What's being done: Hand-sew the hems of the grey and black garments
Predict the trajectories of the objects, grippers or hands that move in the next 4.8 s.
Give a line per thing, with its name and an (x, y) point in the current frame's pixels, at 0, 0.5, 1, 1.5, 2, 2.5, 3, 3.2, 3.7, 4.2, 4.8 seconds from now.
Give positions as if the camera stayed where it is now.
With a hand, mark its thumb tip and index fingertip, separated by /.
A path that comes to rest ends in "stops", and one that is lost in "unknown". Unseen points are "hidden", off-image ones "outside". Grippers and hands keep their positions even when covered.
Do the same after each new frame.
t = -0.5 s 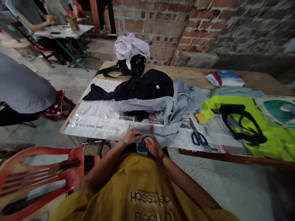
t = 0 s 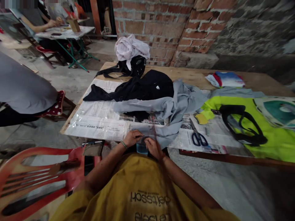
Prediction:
sewing needle with thread: (144, 139) (143, 140) (143, 140) (144, 140) (146, 140) (153, 134) stops
left hand: (141, 137)/(143, 138) (131, 139)/(133, 140) (133, 140)/(131, 144) (134, 135)/(132, 138) (131, 135)/(132, 137) (132, 135)/(132, 137) (131, 137)/(132, 140) (132, 138)/(133, 140) (131, 139)/(135, 140) unknown
right hand: (145, 140)/(145, 144) (145, 140)/(144, 144) (145, 140)/(144, 144) (146, 140)/(145, 143) (147, 140)/(146, 142) (153, 136)/(152, 139) stops

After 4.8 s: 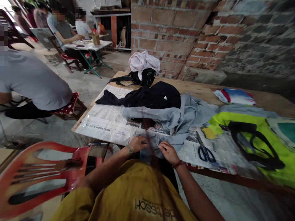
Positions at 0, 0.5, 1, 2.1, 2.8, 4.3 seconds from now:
sewing needle with thread: (157, 145) (158, 143) (151, 150) (149, 145) (148, 143) hidden
right hand: (159, 146)/(158, 148) (159, 144)/(158, 146) (151, 150)/(150, 154) (149, 146)/(148, 150) (148, 146)/(146, 148) (158, 136)/(157, 137)

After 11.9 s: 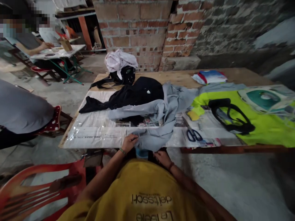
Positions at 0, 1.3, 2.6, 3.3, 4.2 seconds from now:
sewing needle with thread: hidden (153, 154) (152, 155) (139, 135) (138, 133)

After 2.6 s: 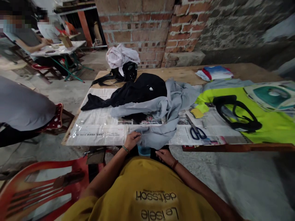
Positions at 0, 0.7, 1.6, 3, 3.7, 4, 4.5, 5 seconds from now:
sewing needle with thread: (155, 152) (142, 131) (141, 129) (179, 84) (213, 67) (158, 112) (153, 128) (153, 132)
right hand: (153, 151)/(157, 157) (141, 131)/(143, 134) (140, 128)/(142, 128) (184, 81)/(182, 80) (226, 55)/(222, 53) (159, 111)/(160, 112) (154, 129)/(153, 129) (155, 134)/(152, 134)

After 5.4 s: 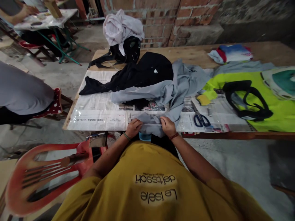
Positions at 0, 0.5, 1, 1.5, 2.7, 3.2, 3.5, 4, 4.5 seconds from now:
sewing needle with thread: (160, 118) (155, 120) (148, 124) (147, 125) (145, 119) (145, 120) (144, 121) (144, 122) (145, 125)
right hand: (161, 120)/(158, 118) (157, 121)/(152, 121) (152, 126)/(147, 126) (151, 126)/(147, 127) (145, 118)/(146, 120) (144, 120)/(146, 121) (144, 121)/(146, 122) (144, 121)/(144, 123) (146, 125)/(146, 124)

